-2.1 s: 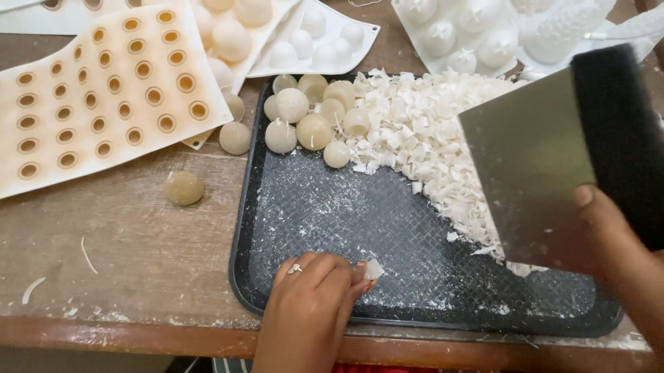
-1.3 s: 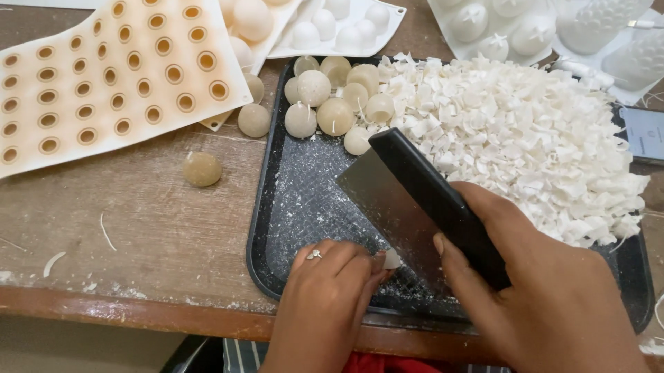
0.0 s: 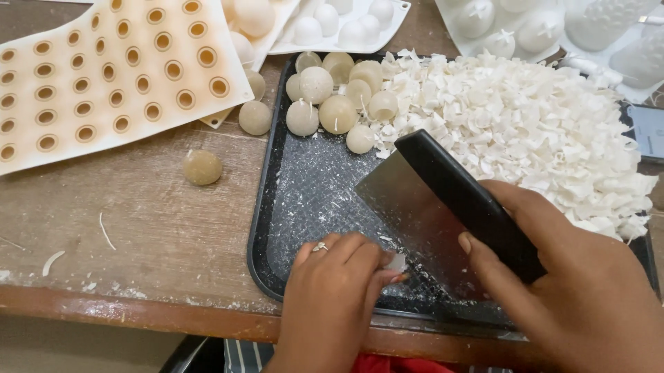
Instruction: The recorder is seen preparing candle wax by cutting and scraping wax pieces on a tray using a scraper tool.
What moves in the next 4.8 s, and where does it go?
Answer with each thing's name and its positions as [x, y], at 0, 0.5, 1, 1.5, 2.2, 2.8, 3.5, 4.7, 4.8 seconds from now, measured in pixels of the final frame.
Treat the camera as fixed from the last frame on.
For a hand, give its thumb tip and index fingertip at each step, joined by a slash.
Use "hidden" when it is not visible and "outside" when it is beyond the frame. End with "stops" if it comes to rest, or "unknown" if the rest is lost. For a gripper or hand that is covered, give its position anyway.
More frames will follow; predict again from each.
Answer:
metal bench scraper with black handle: [444, 212] [422, 216] [407, 222] [440, 211] [425, 215] [411, 204] [495, 179] [505, 207] [498, 208]
small white wax piece: [396, 263] [399, 264] [398, 265] [400, 268] [401, 262] [398, 261] [397, 259] [407, 249] [410, 248]
left hand: [395, 276]/[383, 266] [387, 275]/[383, 271] [379, 277]/[385, 270] [391, 276]/[384, 272] [385, 276]/[386, 271] [386, 278]/[387, 272] [394, 270]/[385, 267] [402, 260]/[393, 257] [413, 257]/[397, 254]
right hand: [473, 250]/[486, 195] [450, 255]/[463, 195] [440, 272]/[445, 205] [464, 246]/[483, 195] [454, 256]/[475, 201] [443, 245]/[453, 189] [512, 210]/[530, 154] [525, 235]/[549, 186] [520, 236]/[546, 185]

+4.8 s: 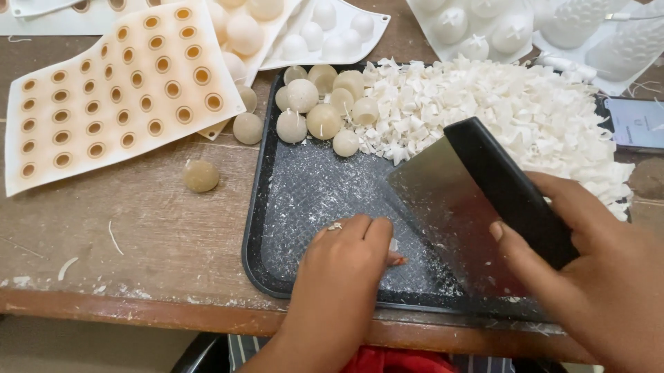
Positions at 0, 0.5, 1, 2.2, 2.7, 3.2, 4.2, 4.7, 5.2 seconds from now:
metal bench scraper with black handle: [477, 205] [436, 199] [422, 194] [455, 200] [480, 199] [453, 200] [424, 191] [433, 199] [531, 181]
small white wax piece: [393, 246] [396, 245] [393, 242] [398, 246] [402, 247] [412, 245] [411, 245] [411, 247] [407, 250]
left hand: [397, 255]/[381, 252] [390, 243]/[376, 253] [387, 244]/[380, 250] [393, 244]/[383, 253] [396, 246]/[380, 250] [412, 251]/[400, 258] [405, 254]/[398, 256] [408, 248]/[396, 259] [401, 244]/[393, 252]
right hand: [498, 231]/[521, 181] [459, 232]/[484, 187] [447, 229]/[475, 183] [478, 225]/[509, 178] [499, 225]/[532, 179] [480, 230]/[509, 187] [455, 240]/[477, 189] [458, 220]/[475, 171] [560, 204]/[589, 159]

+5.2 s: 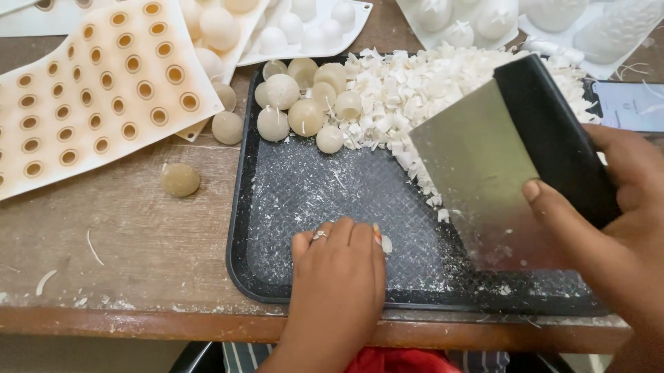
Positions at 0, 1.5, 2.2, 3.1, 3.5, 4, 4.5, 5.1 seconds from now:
metal bench scraper with black handle: [508, 168] [416, 194] [412, 193] [412, 194] [492, 171] [471, 196] [429, 193] [428, 192]
left hand: [379, 239]/[372, 248] [378, 255]/[373, 248] [371, 255]/[371, 251] [380, 257]/[374, 253] [378, 259]/[358, 253] [384, 250]/[367, 241] [390, 255]/[374, 246] [386, 252]/[380, 250]
right hand: [536, 190]/[564, 143] [443, 227]/[465, 177] [437, 224]/[465, 175] [436, 217]/[457, 174] [512, 197]/[542, 153] [488, 227]/[515, 176] [457, 226]/[478, 180] [449, 219]/[477, 179]

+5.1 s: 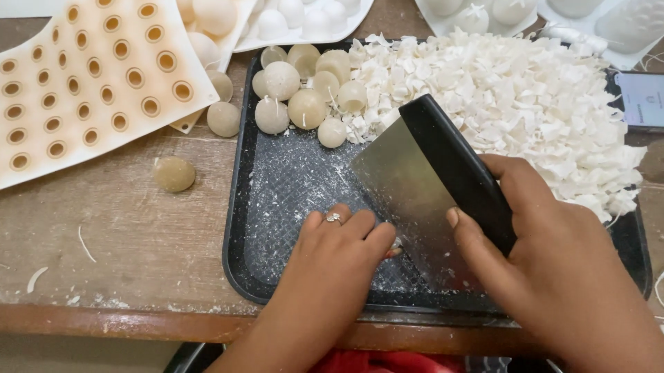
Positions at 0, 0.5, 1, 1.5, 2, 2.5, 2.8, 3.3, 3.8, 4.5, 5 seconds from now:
metal bench scraper with black handle: [434, 191] [421, 184] [524, 171] [458, 197] [438, 192] [418, 190] [417, 187] [464, 195] [438, 194] [424, 182] [447, 156]
right hand: [456, 220]/[486, 177] [446, 207]/[473, 156] [550, 198]/[583, 150] [482, 237]/[524, 182] [465, 231]/[502, 179] [447, 234]/[478, 180] [443, 215]/[468, 166] [490, 229]/[530, 176] [464, 231]/[496, 181] [449, 219]/[482, 165] [476, 175]/[508, 123]

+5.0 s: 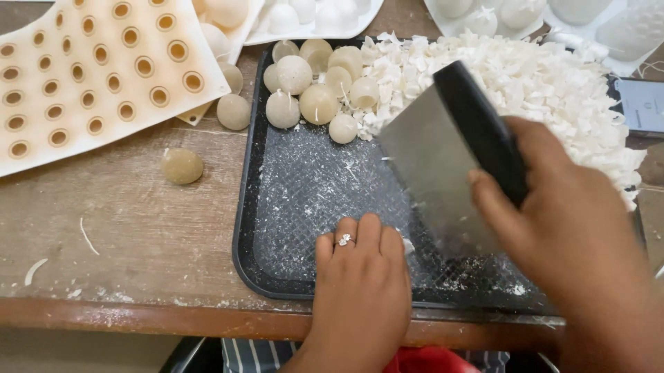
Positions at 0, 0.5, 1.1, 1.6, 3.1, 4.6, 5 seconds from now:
metal bench scraper with black handle: [454, 157] [521, 162] [537, 170] [623, 143] [432, 177] [431, 171] [417, 169]
small white wax piece: [408, 247] [409, 248] [409, 248] [409, 248] [398, 226] hidden hidden
left hand: [399, 256]/[392, 254] [405, 228]/[387, 242] [457, 231]/[449, 233] [436, 197]/[398, 202] [388, 248]/[379, 244] [389, 242]/[402, 231] [391, 242]/[404, 225]
right hand: [484, 176]/[516, 127] [555, 184]/[581, 135] [577, 195]/[604, 147] [654, 185]/[646, 208] [461, 217]/[485, 160] [467, 212]/[488, 153] [445, 210]/[454, 152]

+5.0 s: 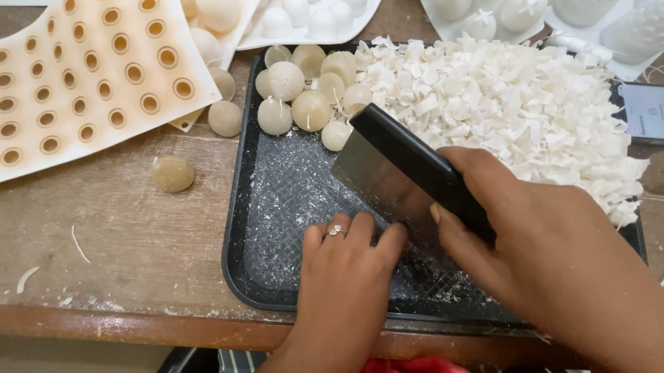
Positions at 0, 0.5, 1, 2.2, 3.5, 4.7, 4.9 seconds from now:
metal bench scraper with black handle: [411, 180] [417, 178] [425, 170] [461, 154] [429, 171] [473, 142] [470, 150]
left hand: [384, 254]/[398, 237] [396, 251]/[398, 248] [386, 249]/[400, 242] [413, 228]/[386, 235] [391, 240]/[401, 228] [420, 240]/[388, 235] [414, 235]/[391, 234]
right hand: [439, 223]/[448, 163] [448, 205]/[459, 154] [452, 200]/[466, 145] [487, 185]/[504, 133] [454, 203]/[474, 147] [497, 163]/[519, 107] [490, 169]/[511, 121]

